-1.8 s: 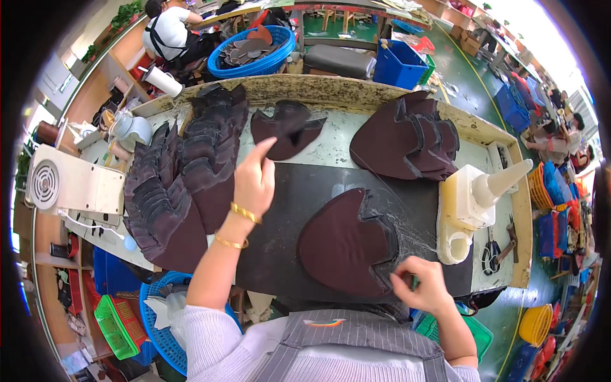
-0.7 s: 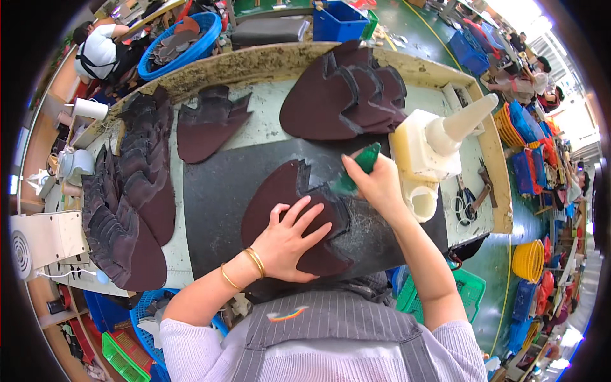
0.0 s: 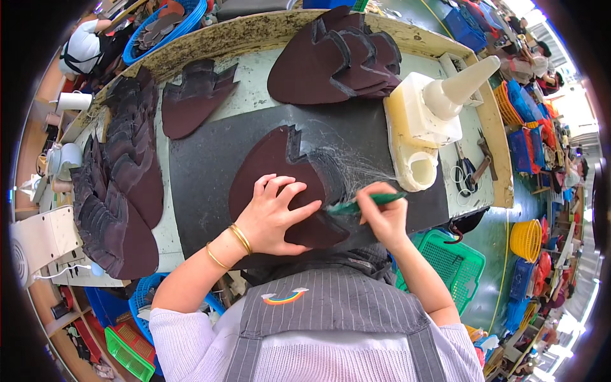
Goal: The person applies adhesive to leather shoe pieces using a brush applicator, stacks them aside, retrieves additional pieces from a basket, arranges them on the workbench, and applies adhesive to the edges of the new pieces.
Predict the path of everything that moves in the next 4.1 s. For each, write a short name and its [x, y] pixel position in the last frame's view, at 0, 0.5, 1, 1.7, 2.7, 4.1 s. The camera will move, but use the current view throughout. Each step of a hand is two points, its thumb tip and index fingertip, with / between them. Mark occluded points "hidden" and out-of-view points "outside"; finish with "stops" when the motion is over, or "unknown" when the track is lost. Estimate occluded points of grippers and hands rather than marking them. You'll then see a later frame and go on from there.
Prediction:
green glue brush: [368, 202] [320, 147] [336, 201] [306, 125] [453, 183] [339, 131]
maroon leather shoe piece: [282, 188] [282, 188] [282, 188] [282, 188] [193, 110] [193, 114]
left hand: [301, 249]/[318, 208] [297, 253]/[306, 221] [299, 246]/[298, 216] [305, 252]/[302, 223] [224, 116]/[202, 98] [325, 246]/[321, 189]
right hand: [358, 196]/[360, 199] [302, 143]/[317, 148] [324, 208]/[334, 204] [293, 126]/[299, 122] [452, 174]/[453, 174] [326, 123]/[337, 134]

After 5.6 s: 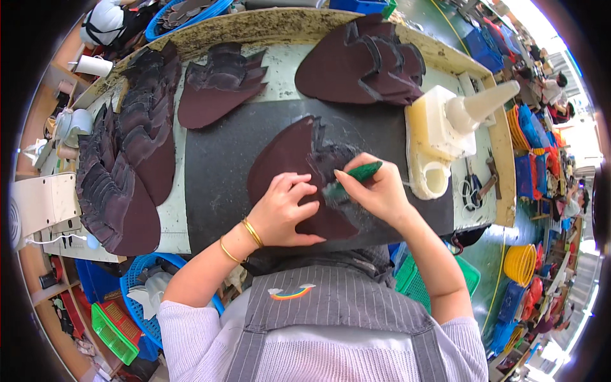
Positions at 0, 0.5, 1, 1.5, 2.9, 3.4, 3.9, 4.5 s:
green glue brush: [353, 178] [390, 169] [362, 148] [342, 115] [387, 184] [446, 178] [368, 142] [355, 125]
maroon leather shoe piece: hidden hidden hidden hidden [284, 129] [299, 143] [301, 180] [301, 180]
left hand: [314, 238]/[316, 206] [315, 239]/[313, 211] [319, 240]/[315, 211] [316, 240]/[318, 212] [293, 141]/[282, 115] [272, 186]/[301, 151] [306, 236]/[330, 188] [313, 239]/[340, 196]
right hand: [337, 182]/[348, 183] [379, 161]/[382, 163] [341, 152]/[348, 152] [328, 115]/[335, 108] [368, 183]/[378, 166] [444, 170]/[443, 176] [357, 135]/[359, 140] [343, 123]/[355, 132]

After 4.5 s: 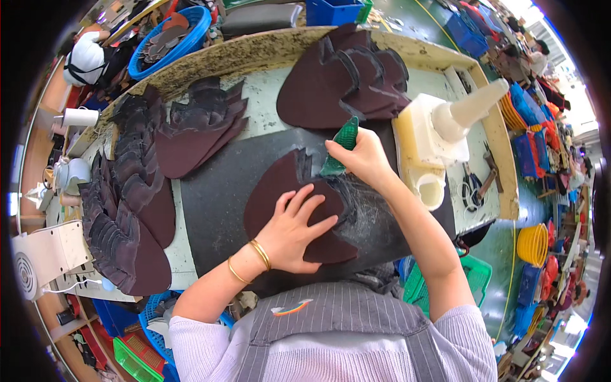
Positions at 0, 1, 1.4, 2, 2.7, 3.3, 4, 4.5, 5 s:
green glue brush: [341, 145] [342, 187] [365, 234] [313, 139] [398, 247] [442, 190] [344, 151] [353, 175] [336, 190]
maroon leather shoe piece: [294, 208] [294, 208] [294, 208] [294, 208] [191, 145] [194, 150] stops
left hand: [315, 262]/[335, 219] [315, 260]/[314, 234] [315, 256]/[307, 230] [321, 260]/[315, 230] [194, 164]/[186, 145] [309, 260]/[322, 212] [316, 263]/[326, 219] [307, 259]/[316, 223] [309, 255]/[308, 227]
right hand: [329, 146]/[342, 152] [325, 196]/[336, 193] [353, 239]/[361, 235] [299, 141]/[306, 137] [374, 243]/[383, 243] [441, 172]/[436, 174] [333, 149]/[343, 154] [345, 164]/[346, 171] [321, 189]/[331, 193]

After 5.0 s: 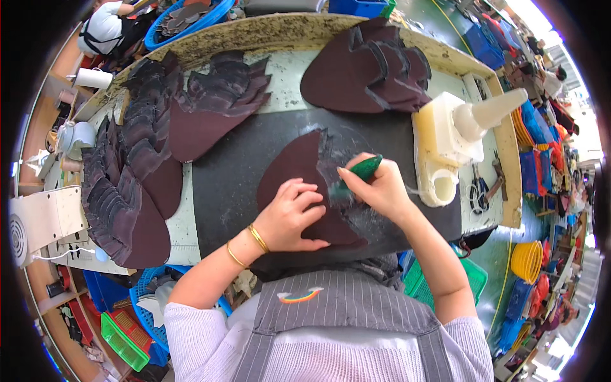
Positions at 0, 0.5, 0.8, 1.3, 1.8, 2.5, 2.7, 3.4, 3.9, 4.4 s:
green glue brush: [356, 176] [383, 181] [345, 167] [377, 258] [452, 231] [436, 182] [386, 160] [397, 208] [349, 155] [368, 222]
maroon leather shoe piece: [307, 189] [307, 189] [307, 189] [317, 180] [212, 127] [205, 126] stops
left hand: [320, 241]/[323, 211] [322, 241]/[319, 213] [326, 248]/[322, 218] [295, 190]/[300, 177] [221, 144]/[209, 125] [322, 256]/[342, 207] [324, 253]/[346, 209] [326, 252]/[340, 216] [327, 254]/[333, 222] [329, 246]/[323, 215]
right hand: [342, 173]/[350, 179] [373, 177]/[378, 180] [332, 171]/[335, 164] [364, 261]/[362, 250] [435, 222]/[443, 221] [437, 166]/[432, 171] [376, 149]/[382, 159] [385, 200]/[389, 205] [339, 157]/[349, 160] [357, 226]/[366, 221]

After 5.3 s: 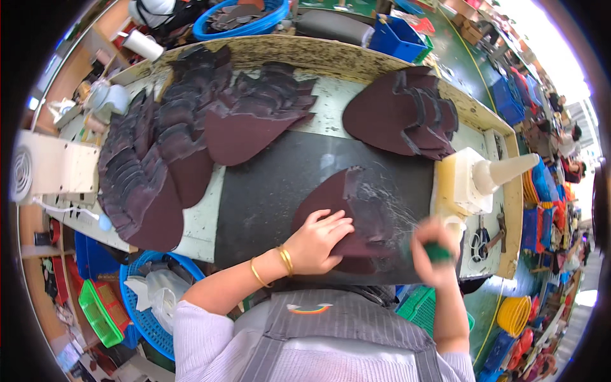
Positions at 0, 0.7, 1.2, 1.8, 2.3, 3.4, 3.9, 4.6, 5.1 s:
green glue brush: [436, 252] [479, 252] [424, 208] [407, 211] [398, 199] [397, 192] [424, 182] [459, 257] [459, 241]
maroon leather shoe piece: [341, 216] [248, 141] [248, 141] [248, 141] [248, 141] [248, 141] [248, 141] hidden hidden
maroon leather shoe piece: hidden [341, 219] [341, 219] [344, 220] [341, 220] [345, 222] [342, 223] [245, 147] [258, 155]
left hand: [339, 251]/[348, 229] [309, 218]/[316, 175] [327, 266]/[355, 238] [337, 210]/[338, 169] [337, 207]/[333, 173] [338, 210]/[331, 176] [339, 200]/[328, 181] [221, 137]/[210, 135] [226, 154]/[232, 151]
right hand: [405, 246]/[411, 241] [478, 242]/[477, 242] [418, 196]/[415, 200] [395, 201]/[401, 209] [387, 190]/[389, 197] [380, 189]/[388, 183] [414, 177]/[418, 175] [433, 263]/[464, 233] [318, 82]/[324, 94]

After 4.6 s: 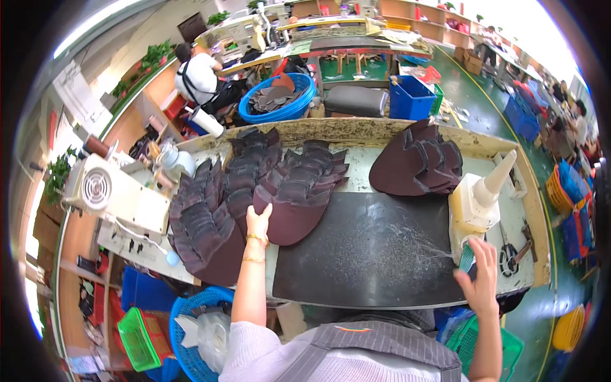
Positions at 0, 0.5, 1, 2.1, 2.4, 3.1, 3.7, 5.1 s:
green glue brush: [467, 257] [462, 243] [462, 243] [462, 243] hidden hidden hidden hidden
maroon leather shoe piece: [291, 207] [302, 211] [291, 202] [310, 173] stops
left hand: [271, 201]/[262, 201] [276, 214]/[281, 212] [272, 219]/[275, 211] [412, 171]/[409, 142] [405, 161]/[401, 139] [424, 176]/[426, 151] [401, 149]/[396, 128] [418, 177]/[423, 149]
right hand: [451, 272]/[472, 240] [342, 151]/[349, 160] [326, 159]/[321, 145] [429, 164]/[431, 166] [426, 168]/[429, 171] [447, 158]/[448, 156] [427, 161]/[436, 167] [446, 164]/[448, 162]

